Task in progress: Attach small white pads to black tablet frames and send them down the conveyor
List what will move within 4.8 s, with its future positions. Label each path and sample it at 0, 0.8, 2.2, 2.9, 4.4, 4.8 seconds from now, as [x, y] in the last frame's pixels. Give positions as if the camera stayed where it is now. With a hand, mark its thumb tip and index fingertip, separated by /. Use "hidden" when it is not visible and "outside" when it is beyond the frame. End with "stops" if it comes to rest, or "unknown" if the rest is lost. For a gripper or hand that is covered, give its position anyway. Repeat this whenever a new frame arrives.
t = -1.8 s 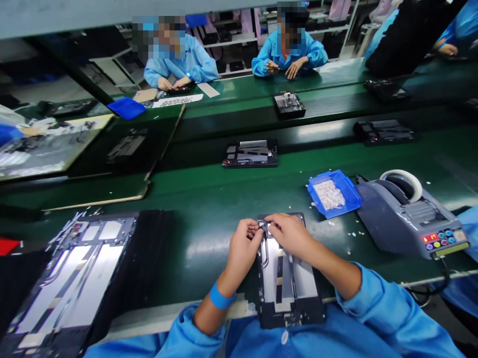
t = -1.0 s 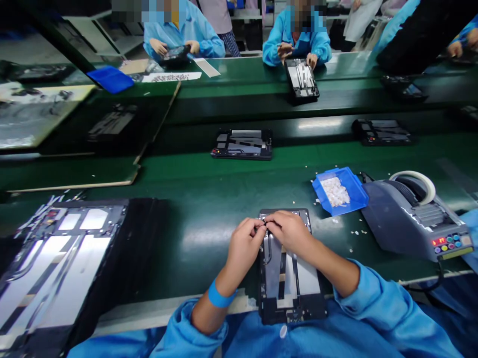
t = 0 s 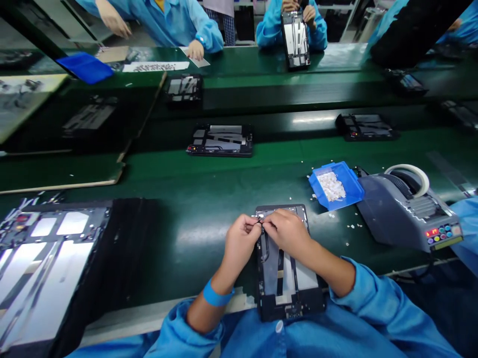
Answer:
black tablet frame: [288, 263] [287, 262] [288, 261] [287, 252] [290, 264] [288, 263]
left hand: [259, 225]/[258, 226] [251, 222]/[252, 223] [247, 223]/[261, 217] [267, 206]/[261, 203] [257, 230]/[259, 236] [258, 231]/[264, 232]
right hand: [266, 223]/[265, 226] [302, 203]/[296, 205] [274, 228]/[261, 222] [455, 255]/[444, 257] [275, 219]/[267, 214] [276, 217]/[268, 214]

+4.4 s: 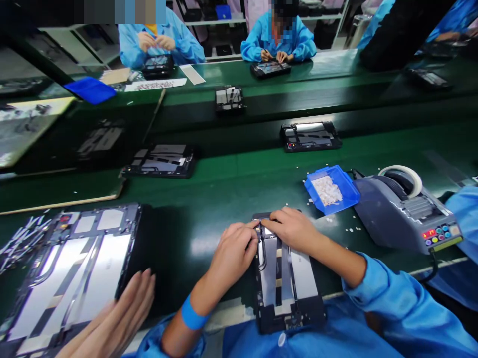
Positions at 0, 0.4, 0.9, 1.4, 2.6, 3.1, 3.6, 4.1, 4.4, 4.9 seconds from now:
black tablet frame: [288, 272] [286, 272] [287, 270] [288, 270] [286, 271] [286, 269] [46, 281] [36, 281] [23, 297] [23, 297]
black tablet frame: [311, 135] [311, 135] [311, 135] [311, 135] [311, 135] [311, 135] [276, 137] [250, 139] [243, 197] [255, 261]
left hand: [254, 239]/[256, 244] [255, 239]/[261, 240] [239, 237]/[238, 227] [138, 258]/[161, 255] [260, 222]/[258, 217] [259, 261]/[255, 241] outside outside [204, 277]/[208, 247] [233, 265]/[222, 234]
right hand: [272, 226]/[263, 222] [273, 224]/[265, 222] [275, 224]/[266, 221] [274, 223]/[267, 221] [275, 225]/[267, 221] [307, 249]/[300, 237] unknown

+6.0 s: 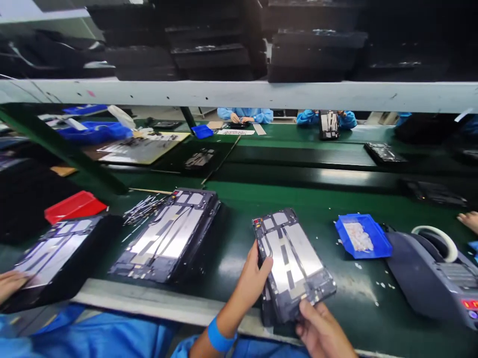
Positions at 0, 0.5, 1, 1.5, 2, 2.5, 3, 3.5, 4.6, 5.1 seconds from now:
black tablet frame: [291, 262] [279, 252] [286, 267] [294, 285] [295, 288] stops
left hand: [265, 257]/[263, 238] [278, 288]/[260, 255] unknown

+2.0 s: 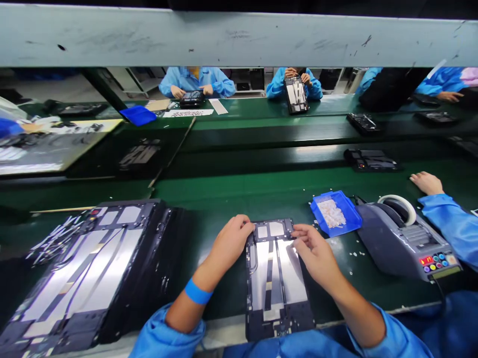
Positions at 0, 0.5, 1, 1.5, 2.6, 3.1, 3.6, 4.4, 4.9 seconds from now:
left hand: [246, 231]/[253, 233] [245, 236]/[252, 241] [247, 237]/[247, 234] [245, 235]/[244, 231] [248, 234]/[246, 233] [248, 235]/[246, 235] [250, 236]/[248, 235] [238, 232]/[244, 229] [242, 236]/[251, 227]
right hand: [294, 240]/[291, 229] [254, 232]/[253, 234] [253, 235]/[252, 234] [253, 234]/[251, 234] [254, 237]/[256, 240] [255, 234]/[256, 238] [261, 233]/[259, 239] [256, 223]/[261, 232] [256, 224]/[260, 230]

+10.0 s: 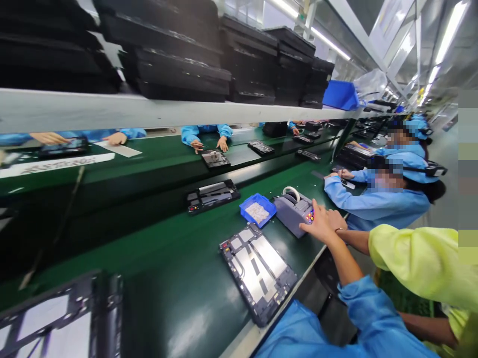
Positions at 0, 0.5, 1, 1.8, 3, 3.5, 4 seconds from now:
black tablet frame: [258, 271] [258, 271] [258, 271] [241, 297] hidden hidden [243, 291]
right hand: [302, 223]/[314, 200] [271, 224]/[264, 220] [269, 223]/[266, 217] [249, 256]/[244, 254] [327, 203]/[322, 204] [314, 216]/[313, 223] [295, 228]/[296, 234]

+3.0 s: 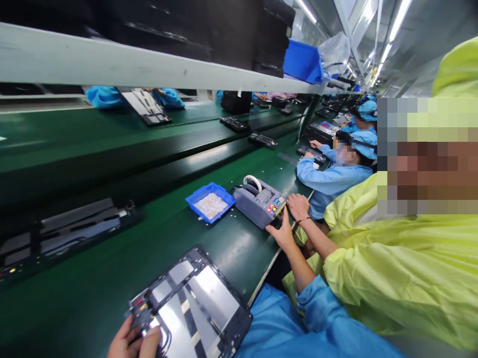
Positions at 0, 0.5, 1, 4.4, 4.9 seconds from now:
black tablet frame: hidden hidden [194, 320] [207, 325] hidden
right hand: [292, 193]/[286, 194] [278, 209]/[278, 216] [256, 231]/[257, 237] [234, 252]/[231, 254] [306, 199]/[302, 197]

